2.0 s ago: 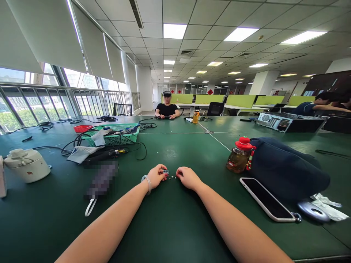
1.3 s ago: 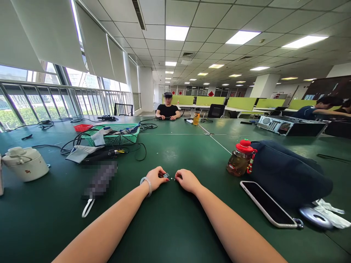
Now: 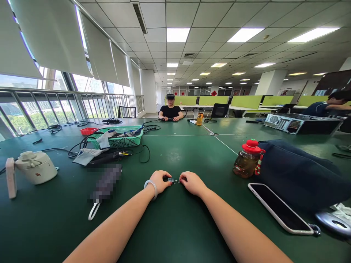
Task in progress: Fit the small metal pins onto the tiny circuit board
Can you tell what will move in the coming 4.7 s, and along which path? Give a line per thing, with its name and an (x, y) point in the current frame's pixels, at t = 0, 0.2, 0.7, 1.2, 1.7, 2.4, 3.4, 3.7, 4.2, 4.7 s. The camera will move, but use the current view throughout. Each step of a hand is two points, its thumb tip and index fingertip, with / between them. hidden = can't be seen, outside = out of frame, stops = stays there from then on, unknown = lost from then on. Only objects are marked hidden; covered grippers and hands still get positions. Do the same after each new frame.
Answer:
right hand: (182, 180)/(180, 181) (194, 161)/(193, 151) (190, 159)/(189, 139) (190, 157)/(204, 130) (191, 164)/(197, 138) (193, 166)/(197, 142) (190, 166)/(196, 143) (197, 151)/(217, 130) (195, 158)/(209, 134) (202, 147)/(227, 127)

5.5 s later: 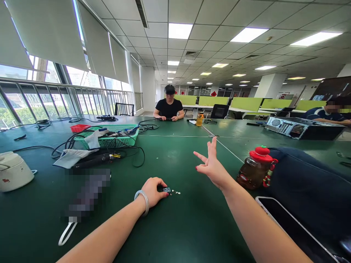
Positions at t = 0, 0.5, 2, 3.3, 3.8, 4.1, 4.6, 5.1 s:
right hand: (197, 165)/(217, 137) (195, 169)/(210, 139) (198, 167)/(209, 138) (179, 195)/(178, 191) (177, 196)/(174, 192) (173, 193)/(172, 195) (175, 189)/(175, 192) (175, 192)/(176, 194)

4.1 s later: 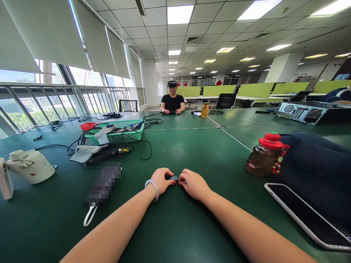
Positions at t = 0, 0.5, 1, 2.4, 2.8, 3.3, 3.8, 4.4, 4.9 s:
right hand: (180, 182)/(180, 184) (182, 178)/(182, 181) (183, 181)/(183, 183) (183, 184)/(184, 187) (181, 178)/(180, 181) (178, 181)/(178, 181) (178, 186)/(176, 184) (176, 187)/(174, 189) (181, 181)/(178, 183)

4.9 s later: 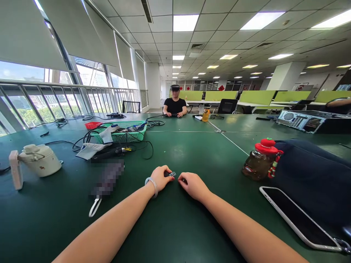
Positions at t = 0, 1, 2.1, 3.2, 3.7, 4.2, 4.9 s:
tiny blue circuit board: (172, 174) (176, 175) (175, 173) (176, 181) (174, 176) (177, 180) (176, 180)
left hand: (173, 178)/(171, 174) (180, 179)/(175, 176) (178, 176)/(173, 175) (180, 188)/(176, 181) (176, 179)/(174, 175) (178, 184)/(175, 180) (179, 186)/(178, 181)
right hand: (180, 181)/(178, 182) (180, 177)/(177, 177) (187, 180)/(185, 175) (180, 180)/(179, 183) (183, 183)/(182, 182) (185, 176)/(184, 178) (180, 179)/(179, 180)

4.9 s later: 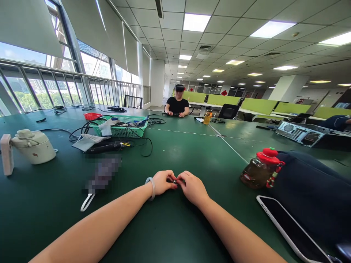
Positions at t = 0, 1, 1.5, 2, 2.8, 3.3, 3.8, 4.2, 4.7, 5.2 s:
tiny blue circuit board: (174, 181) (175, 181) hidden hidden hidden hidden hidden (173, 174) (175, 177) (176, 178)
left hand: (177, 188)/(176, 182) (179, 184)/(182, 181) (138, 164)/(142, 163) unknown
right hand: (179, 180)/(177, 182) (172, 186)/(177, 187) (177, 181)/(180, 181) (179, 179)/(180, 181) (176, 185)/(178, 184) (183, 194)/(181, 186) (181, 187)/(181, 186) (181, 180)/(180, 179) stops

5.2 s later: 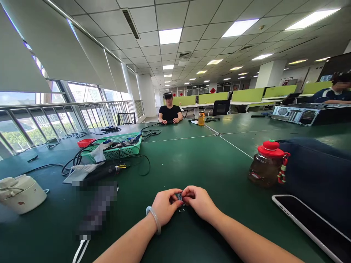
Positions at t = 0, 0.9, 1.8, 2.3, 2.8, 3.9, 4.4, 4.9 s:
tiny blue circuit board: (179, 197) (179, 198) (158, 179) (164, 187) (168, 191) (170, 190) (171, 191) (174, 199)
left hand: (182, 201)/(183, 193) (180, 202)/(184, 194) (161, 182)/(161, 177) (165, 190)/(168, 184) (170, 194)/(173, 190) (175, 193)/(175, 188) (176, 195)/(175, 189) (178, 203)/(176, 196)
right hand: (183, 198)/(183, 197) (184, 199)/(183, 196) (226, 160)/(214, 160) (189, 200)/(184, 191) (184, 212)/(182, 212) (190, 196)/(189, 199) (184, 204)/(182, 204) (185, 205)/(185, 206)

